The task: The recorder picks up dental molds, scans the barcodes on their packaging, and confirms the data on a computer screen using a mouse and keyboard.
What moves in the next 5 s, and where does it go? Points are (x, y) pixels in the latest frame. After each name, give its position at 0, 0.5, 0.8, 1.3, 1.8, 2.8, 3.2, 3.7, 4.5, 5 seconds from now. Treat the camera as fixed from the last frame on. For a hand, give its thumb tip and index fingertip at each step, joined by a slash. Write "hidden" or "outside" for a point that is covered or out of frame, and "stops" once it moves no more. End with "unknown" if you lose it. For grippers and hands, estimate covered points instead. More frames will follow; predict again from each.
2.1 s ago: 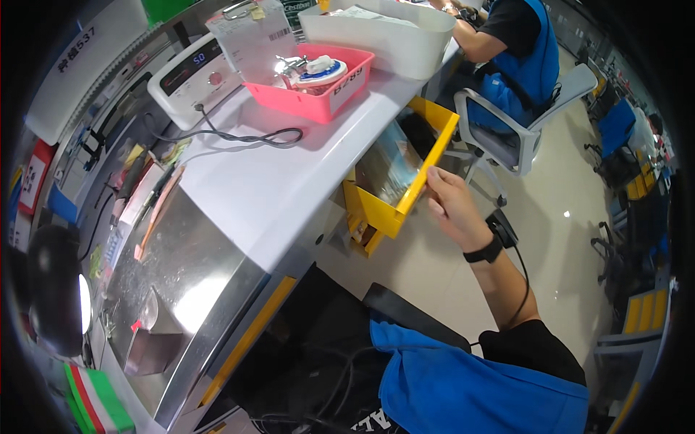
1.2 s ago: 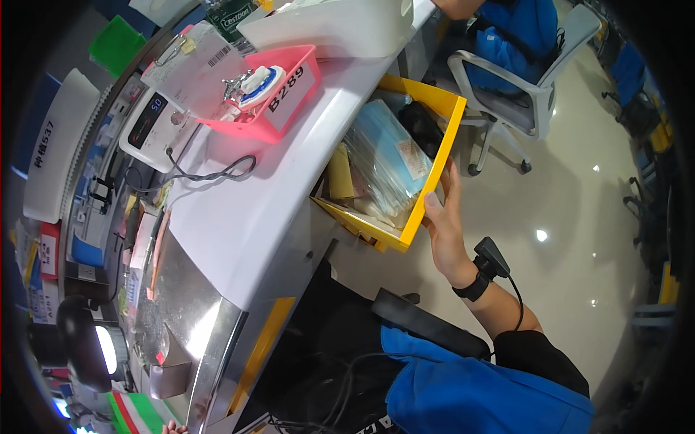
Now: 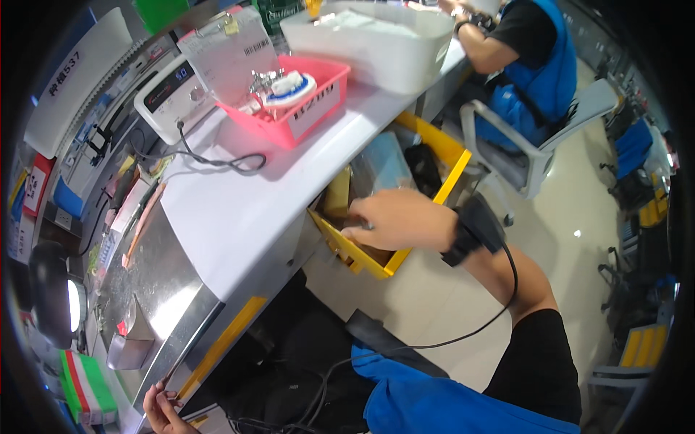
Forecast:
yellow drawer: (396, 187) (396, 187) (396, 187) (396, 187) (396, 187) (394, 180) (307, 273) stops
smartphone: (354, 214) (378, 232) (377, 227) (392, 195) (369, 350) (223, 429) outside (332, 360) outside hidden
left hand: (160, 395)/(154, 385) (169, 403)/(164, 393) (176, 408)/(172, 398) (182, 407)/(179, 397) (237, 419)/(238, 398) outside/(213, 407) outside outside/(260, 433) outside unknown
right hand: (360, 233)/(370, 221) (364, 226)/(377, 230) (370, 214)/(382, 217) (405, 169)/(404, 182) (427, 329)/(394, 322) (407, 194)/(421, 182) (308, 383)/(266, 374) (321, 299)/(291, 314) outside unknown

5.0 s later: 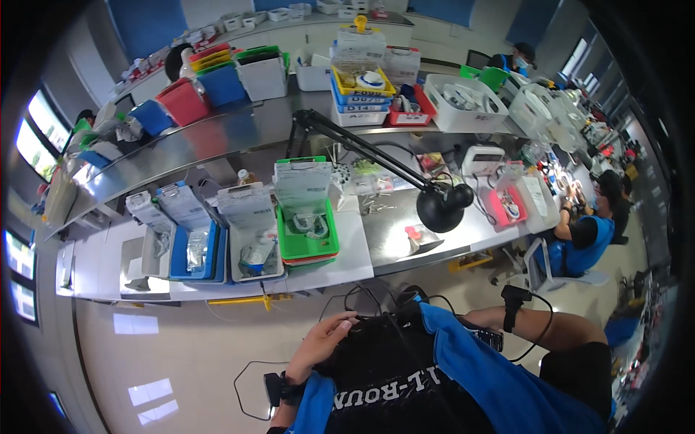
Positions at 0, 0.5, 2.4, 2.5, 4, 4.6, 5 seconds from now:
pink tray B289 with dental mold and clipboard: (506, 206) (506, 206) (364, 229) (350, 228) (346, 265) (546, 280) (590, 300)
green tray C185 with clipboard: (306, 230) (306, 230) (306, 230) (306, 230) (306, 230) (514, 301) (568, 304)
stack of red, white and green trays: (311, 261) (311, 261) (311, 261) (311, 261) hidden (479, 310) (541, 305)
left hand: (349, 324)/(356, 314) (367, 282)/(372, 276) (225, 375)/(234, 367) (224, 379)/(233, 371) (236, 361)/(245, 355) (340, 318)/(351, 316) (484, 289)/(485, 292)
right hand: (448, 327)/(452, 342) (488, 274)/(490, 292) (398, 227)/(393, 233) (387, 227)/(382, 232) (362, 219)/(364, 200) (580, 258)/(572, 244) (609, 297)/(599, 289)

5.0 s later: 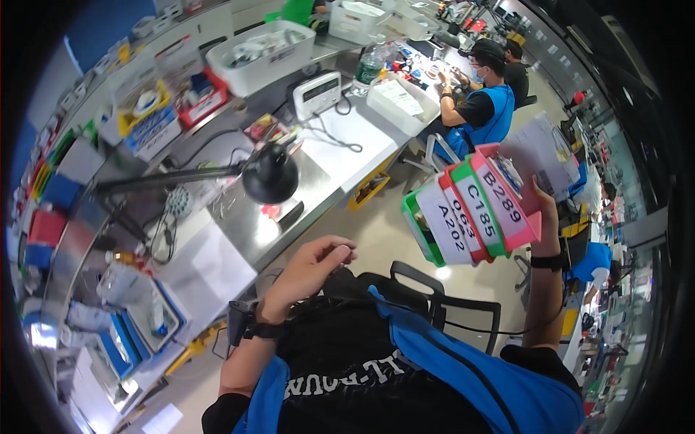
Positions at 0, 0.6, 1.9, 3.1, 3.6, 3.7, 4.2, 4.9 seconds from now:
pink tray B289 with dental mold and clipboard: (508, 193) (531, 183) (575, 176) (554, 118) (548, 118) (545, 116) (551, 124) (575, 124)
green tray C185 with clipboard: (479, 209) (504, 183) hidden (562, 120) (558, 120) (556, 118) (562, 126) (580, 121)
stack of red, white and green trays: (443, 222) (478, 180) hidden (551, 129) (544, 129) (542, 127) (550, 135) (572, 125)
left hand: (344, 250)/(354, 247) (455, 158)/(451, 163) (564, 157)/(559, 166) (554, 121)/(544, 119) (546, 121)/(533, 118) (543, 120)/(530, 117) (551, 129)/(538, 124) (571, 122)/(563, 119)
right hand: (536, 176)/(517, 171) (555, 167)/(543, 166) (589, 191)/(592, 193) (561, 127)/(559, 125) (557, 121)/(552, 117) (553, 120)/(549, 116) (555, 119)/(550, 111) (582, 122)/(580, 120)

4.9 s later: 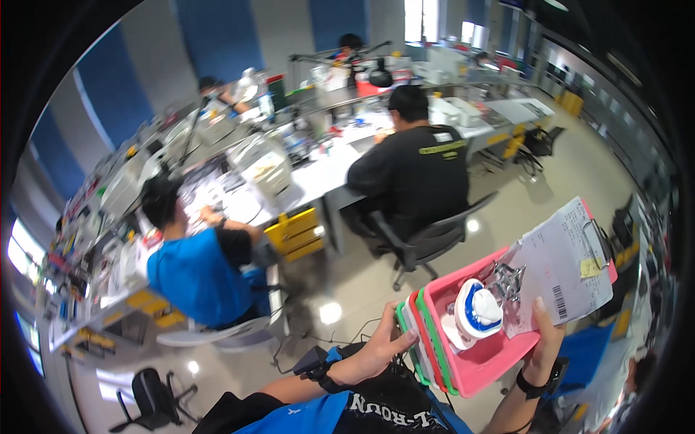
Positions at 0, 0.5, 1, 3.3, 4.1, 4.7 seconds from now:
pink tray B289 with dental mold and clipboard: (480, 320) (546, 304) (563, 251) (611, 170) (622, 173) (630, 183)
green tray C185 with clipboard: (434, 342) (525, 287) (561, 215) (614, 152) (626, 162) (633, 170)
stack of red, white and green trays: (414, 340) (506, 295) (542, 232) (606, 159) (619, 167) (627, 172)
left hand: (412, 327)/(413, 303) (527, 251)/(524, 245) (563, 198)/(560, 201) (613, 152)/(612, 155) (625, 158)/(625, 161) (633, 167)/(632, 172)
right hand: (538, 302)/(550, 280) (574, 296)/(577, 290) (595, 230)/(594, 232) (623, 164)/(624, 167) (632, 168)/(633, 172) (639, 178)/(640, 182)

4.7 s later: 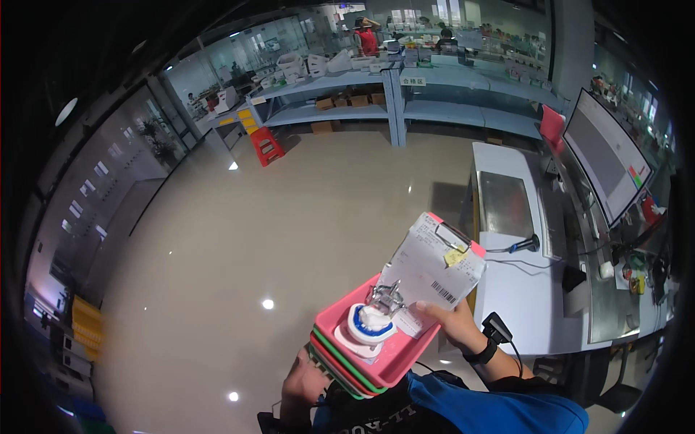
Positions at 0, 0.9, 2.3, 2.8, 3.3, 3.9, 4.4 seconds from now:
pink tray B289 with dental mold and clipboard: (377, 331) (501, 182) (509, 169) stops
green tray C185 with clipboard: (347, 366) (497, 222) (489, 215) stops
stack of red, white and green trays: (337, 378) (483, 197) (495, 157) stops
left hand: (298, 354)/(316, 336) (342, 252)/(340, 253) (386, 182)/(384, 182) (387, 194)/(385, 194) (387, 192)/(385, 192) (388, 189)/(385, 190) (389, 185)/(388, 184)
right hand: (423, 305)/(427, 279) (520, 204)/(527, 205) (608, 279)/(617, 279) (608, 279)/(614, 278) (608, 278)/(614, 276) (616, 269)/(623, 274) (550, 243)/(564, 237)

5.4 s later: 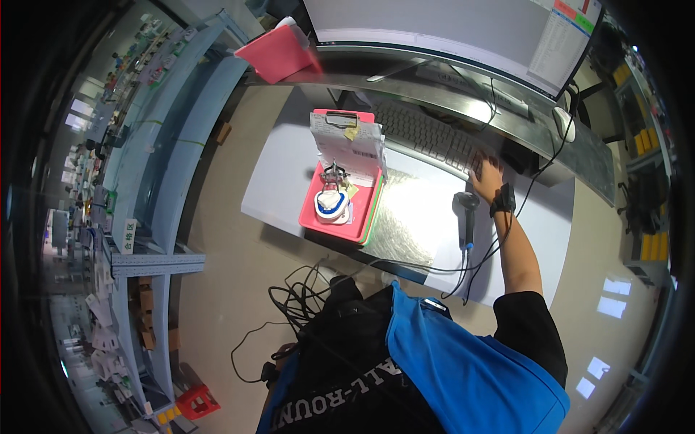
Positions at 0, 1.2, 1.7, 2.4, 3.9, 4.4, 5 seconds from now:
pink tray B289 with dental mold and clipboard: (340, 203) (340, 203) (352, 199) (301, 190) (303, 200) (363, 192) (366, 192)
green tray C185 with clipboard: (372, 220) (372, 220) (372, 220) (372, 220) (352, 185) (373, 214) (371, 213)
black barcode scanner: (465, 212) (471, 216) (377, 240) (390, 234) (393, 236) (447, 273) (435, 267)
left hand: (292, 357)/(290, 358) (308, 210)/(307, 216) (335, 212)/(323, 215) (290, 208)/(286, 222) (289, 219)/(292, 224) (340, 203)/(337, 217) (342, 202)/(333, 202)
right hand: (473, 171)/(480, 148) (457, 236)/(466, 225) (360, 261)/(372, 246) (375, 256)/(388, 240) (379, 250)/(395, 234) (425, 281)/(440, 269) (415, 278)/(428, 266)

